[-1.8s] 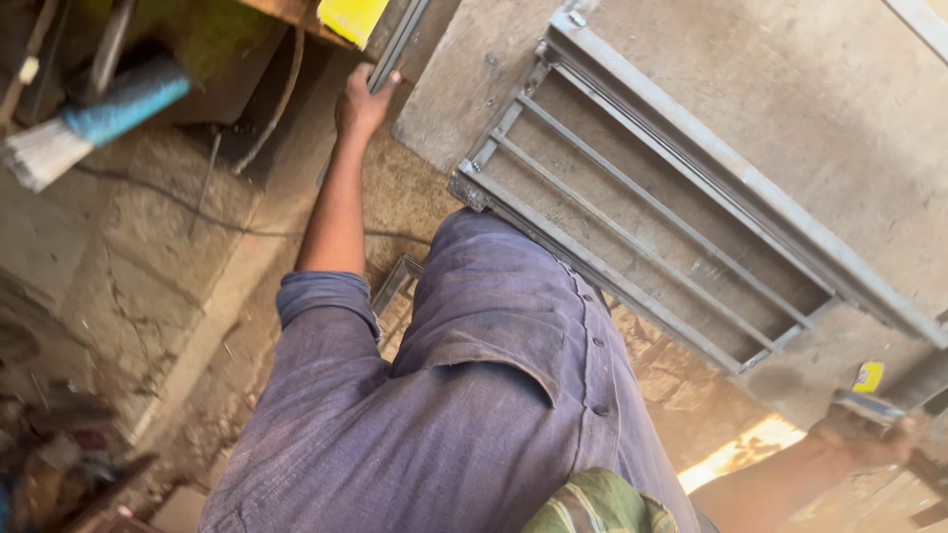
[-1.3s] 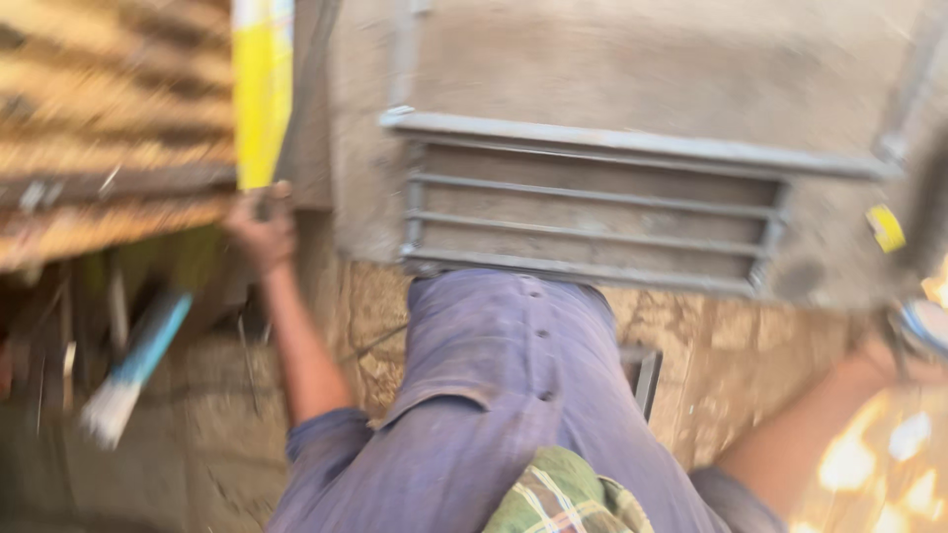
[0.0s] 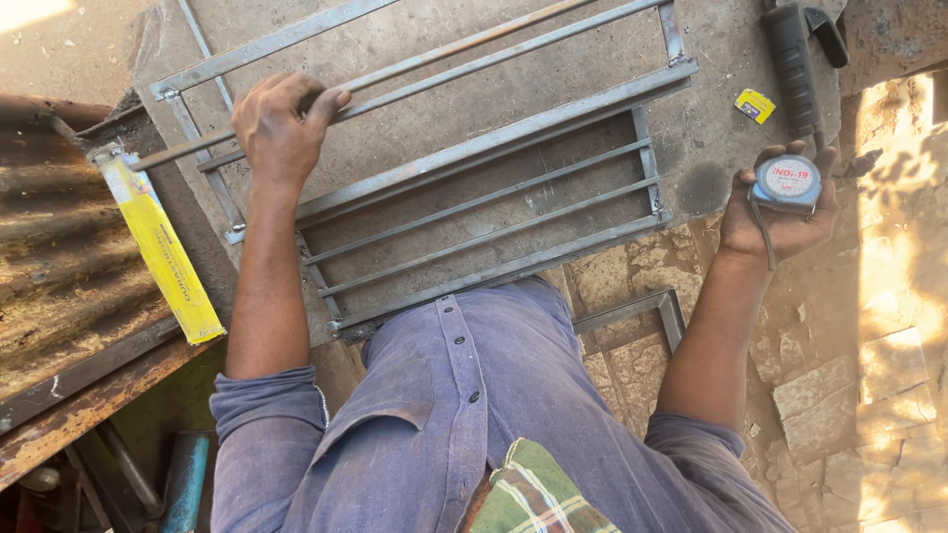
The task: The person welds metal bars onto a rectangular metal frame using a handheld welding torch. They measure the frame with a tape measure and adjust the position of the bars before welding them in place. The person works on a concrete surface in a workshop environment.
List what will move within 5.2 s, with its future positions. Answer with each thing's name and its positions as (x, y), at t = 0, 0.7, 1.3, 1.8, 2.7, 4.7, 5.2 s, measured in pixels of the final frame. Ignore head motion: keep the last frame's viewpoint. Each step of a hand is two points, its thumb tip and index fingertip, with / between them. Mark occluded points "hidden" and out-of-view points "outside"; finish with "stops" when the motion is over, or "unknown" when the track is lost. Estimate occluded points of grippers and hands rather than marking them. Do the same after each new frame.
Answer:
tape measure: (787, 182) (631, 158) (365, 227) (320, 226) (299, 219) hidden hidden
rusty metal bar: (378, 76) (399, 57) (398, 36) (398, 36) (324, 31) (82, 297) (82, 297)
gray metal bar: (430, 83) (432, 78) (401, 74) stops
left hand: (345, 95)/(324, 101) (389, 73)/(362, 69) (277, 184)/(252, 171) (191, 132)/(170, 109) (204, 121)/(192, 110) outside/(519, 1) unknown
right hand: (833, 184)/(835, 149) (657, 145)/(654, 124) (373, 237)/(362, 203) (300, 224)/(301, 216) (276, 212)/(282, 205) (503, 68)/(493, 69) (640, 123)/(623, 80)

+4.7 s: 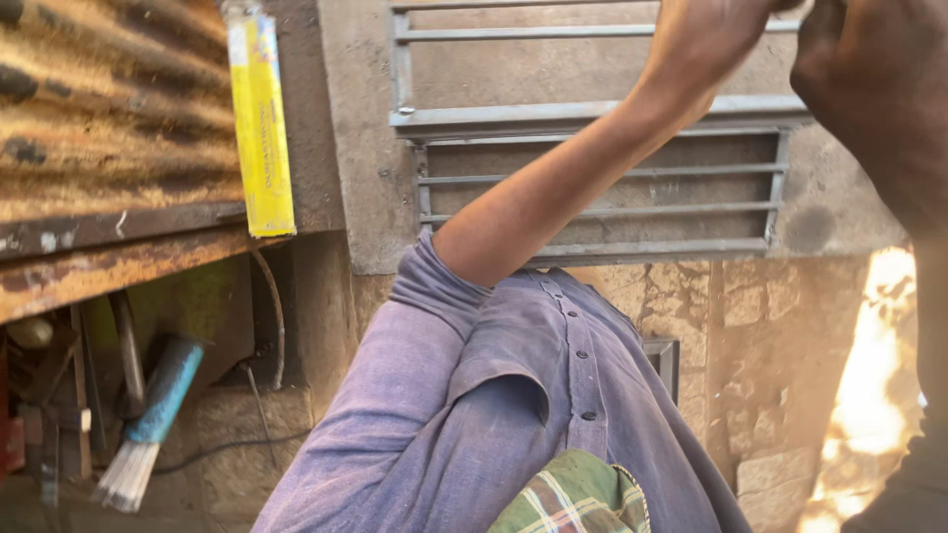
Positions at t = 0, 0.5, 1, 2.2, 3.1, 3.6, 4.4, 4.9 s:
tape measure: hidden hidden (913, 128) (475, 234) (458, 206) (457, 207) (454, 153) (456, 121)
rusty metal bar: (592, 1) (592, 1) (592, 1) hidden hidden hidden outside (566, 1)
gray metal bar: (592, 31) (592, 31) (592, 31) hidden (578, 55) (583, 61) (612, 75) (612, 75)
right hand: (847, 9)/(827, 10) (933, 109)/outside (856, 136)/(912, 31) (458, 227)/(458, 212) (437, 197)/(437, 188) (438, 201)/(437, 192) (432, 140)/(433, 137) (433, 107)/(434, 110)

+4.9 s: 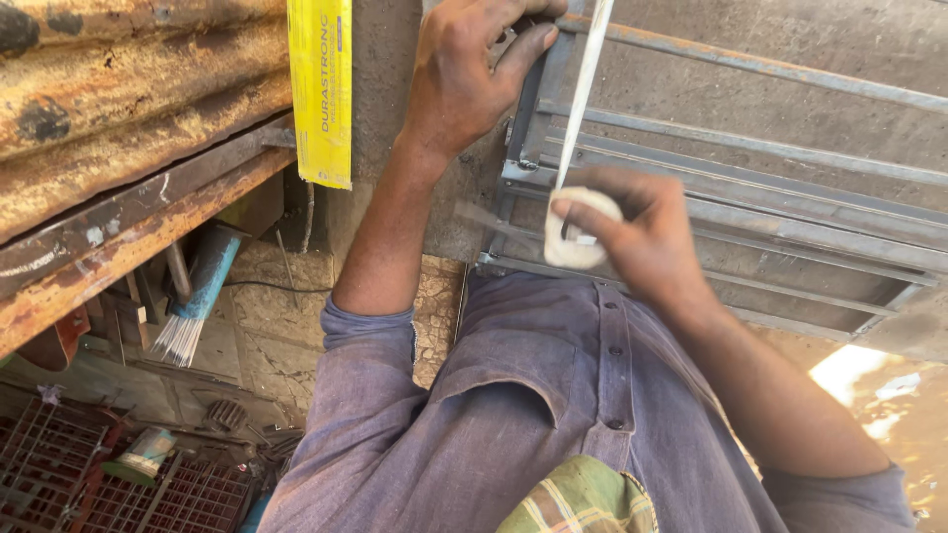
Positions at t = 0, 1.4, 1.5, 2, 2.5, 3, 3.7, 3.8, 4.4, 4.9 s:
tape measure: (578, 228) (752, 354) (810, 378) (928, 404) (929, 410) (914, 407) outside outside stops
rusty metal bar: (785, 71) (771, 51) (771, 51) (771, 51) (771, 51) (771, 51) (834, 77) (826, 76) (853, 84) (871, 91)
gray metal bar: (778, 148) (778, 148) (778, 148) (828, 142) (845, 159) (859, 171) (898, 184) stops
left hand: (554, 35)/(552, 8) (853, 210)/(902, 175) (886, 241)/(946, 197) (910, 200)/(937, 180) (919, 206)/(945, 189) (915, 208)/(936, 192) outside outside outside outside
right hand: (557, 209)/(555, 192) (739, 359)/(756, 328) (795, 374)/(813, 352) (918, 397)/(939, 378) (918, 402)/(934, 383) (903, 397)/(916, 379) outside stops

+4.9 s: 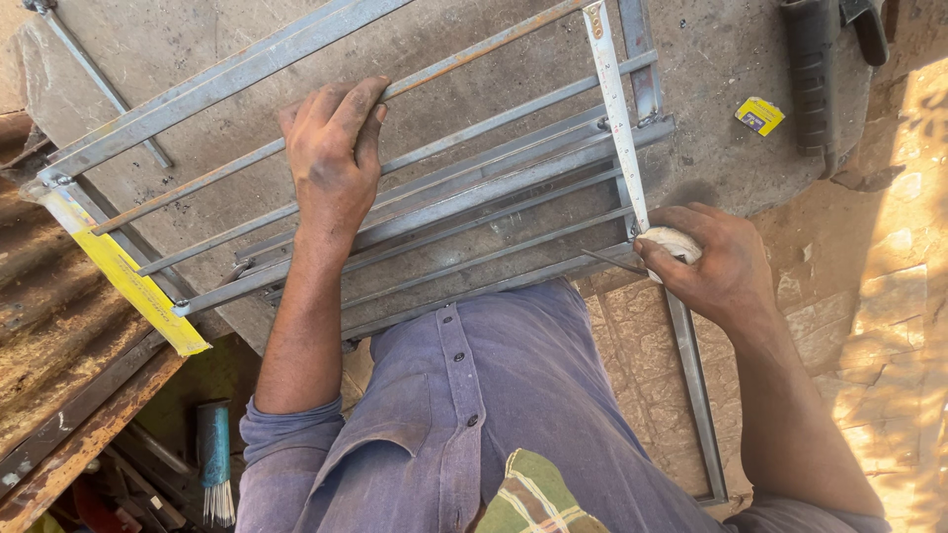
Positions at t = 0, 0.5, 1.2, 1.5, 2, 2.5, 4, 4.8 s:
tape measure: (668, 247) (675, 218) (676, 197) (677, 197) (676, 196) (601, 234) (274, 342) (291, 360)
rusty metal bar: (370, 96) (377, 95) (379, 92) (378, 90) (378, 88) (340, 105) (103, 229) (40, 412)
gray metal bar: (410, 157) (410, 157) (410, 157) (410, 157) (410, 157) (410, 157) (410, 157) (335, 162)
left hand: (383, 105)/(383, 82) (386, 103)/(381, 74) (388, 103)/(386, 75) (389, 103)/(386, 73) (389, 101)/(386, 73) (188, 216)/(147, 198) (117, 208)/(103, 195) (164, 254)/(148, 239)
right hand: (640, 247)/(652, 221) (644, 216)/(652, 188) (641, 191)/(651, 164) (642, 190)/(650, 162) (641, 190)/(652, 161) (561, 247)/(563, 209) (244, 343)/(250, 323) (265, 359)/(273, 345)

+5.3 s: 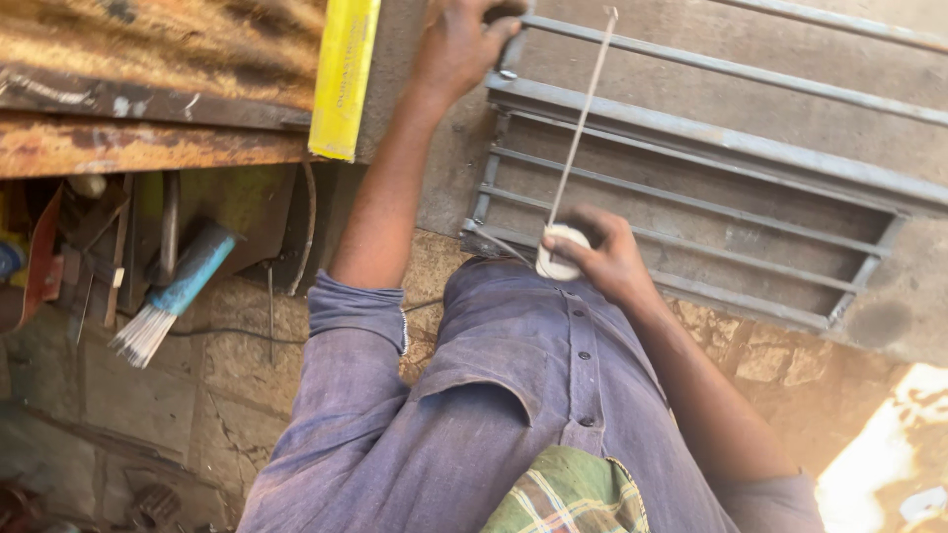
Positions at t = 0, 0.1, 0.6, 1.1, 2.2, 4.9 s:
tape measure: (561, 253) (580, 275) (787, 338) outside outside hidden
black welding electrode holder: outside outside outside outside outside (922, 317)
left hand: (516, 24)/(509, 5) (513, 24)/(508, 8) (467, 31)/outside (664, 212)/(670, 199) (780, 186)/(792, 152) unknown
right hand: (547, 243)/(550, 225) (566, 265)/(568, 244) (795, 326)/(830, 301) outside outside (887, 368)/outside

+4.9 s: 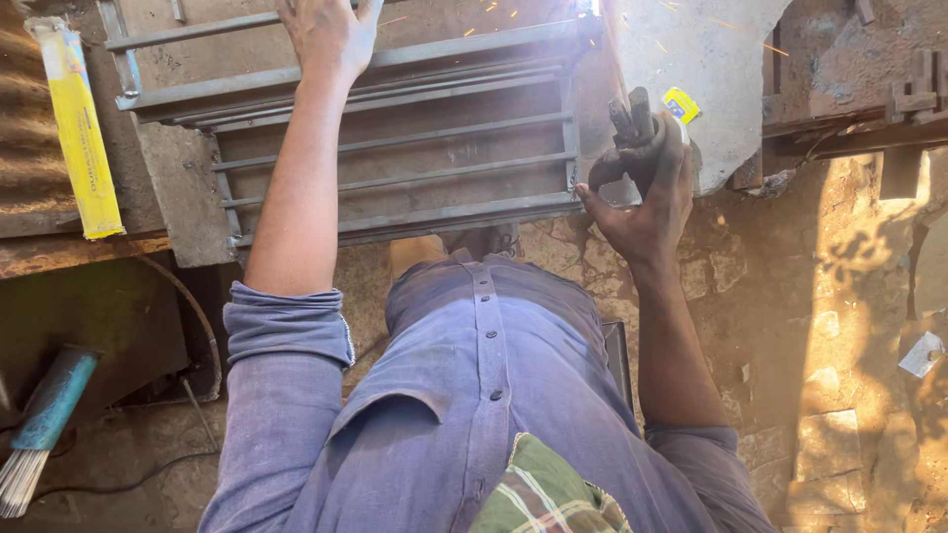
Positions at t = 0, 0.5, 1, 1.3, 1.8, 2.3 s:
black welding electrode holder: (637, 141) (637, 136) (636, 94) (632, 84) stops
right hand: (581, 189)/(671, 114) (580, 186)/(672, 113) (577, 143)/(671, 66) (574, 132)/(663, 52) stops

